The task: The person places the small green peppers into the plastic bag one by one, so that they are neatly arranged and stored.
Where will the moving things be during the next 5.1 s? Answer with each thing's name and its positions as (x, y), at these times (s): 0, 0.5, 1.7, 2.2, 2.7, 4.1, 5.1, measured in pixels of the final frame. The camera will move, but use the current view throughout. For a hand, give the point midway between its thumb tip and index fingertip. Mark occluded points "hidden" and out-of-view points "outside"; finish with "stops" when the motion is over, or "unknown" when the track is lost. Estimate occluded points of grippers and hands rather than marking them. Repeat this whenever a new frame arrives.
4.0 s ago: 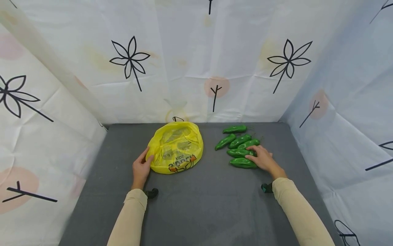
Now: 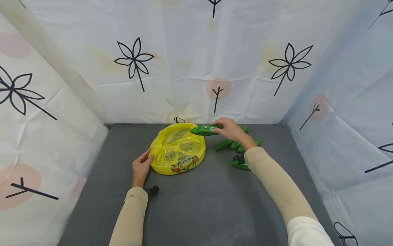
green pepper: (204, 131) (196, 133) (179, 140) (175, 142) (174, 143) (178, 146) (178, 146)
right hand: (210, 128) (201, 131) (182, 137) (178, 139) (178, 140) (181, 137) (198, 140)

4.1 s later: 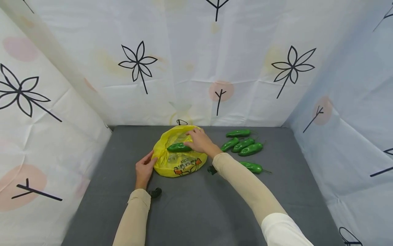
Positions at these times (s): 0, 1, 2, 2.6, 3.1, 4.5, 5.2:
green pepper: (251, 167) (251, 167) (251, 167) (251, 167) (251, 167) (248, 154) (245, 145)
right hand: (183, 139) (201, 142) (226, 151) (248, 157) (256, 166) (253, 155) (249, 146)

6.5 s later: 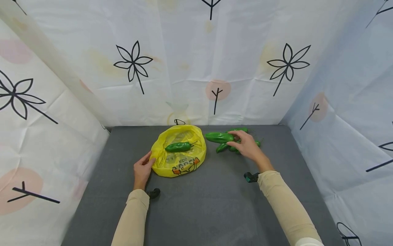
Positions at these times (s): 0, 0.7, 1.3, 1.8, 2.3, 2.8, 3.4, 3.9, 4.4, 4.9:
green pepper: (220, 138) (207, 136) (201, 138) (194, 140) (187, 143) (182, 145) (178, 147) (177, 150) (176, 150) (178, 156)
right hand: (227, 139) (215, 136) (209, 137) (201, 140) (194, 142) (188, 145) (184, 146) (183, 149) stops

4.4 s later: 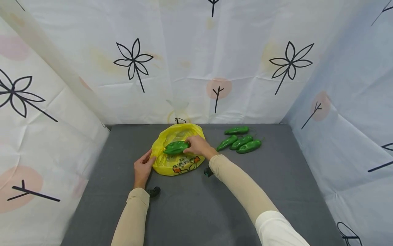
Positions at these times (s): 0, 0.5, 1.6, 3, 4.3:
right hand: (182, 148) (183, 149) (190, 135) (213, 136) (226, 141)

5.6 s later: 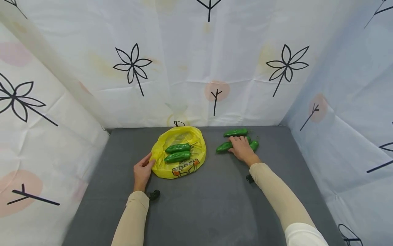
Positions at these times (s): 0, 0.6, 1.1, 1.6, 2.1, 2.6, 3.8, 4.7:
slender green pepper: (226, 146) (224, 140) (220, 138) (214, 136) (207, 133) (201, 134) (185, 138) (177, 140)
right hand: (227, 146) (226, 141) (223, 139) (215, 137) (209, 134) (205, 134) (189, 138) (182, 140)

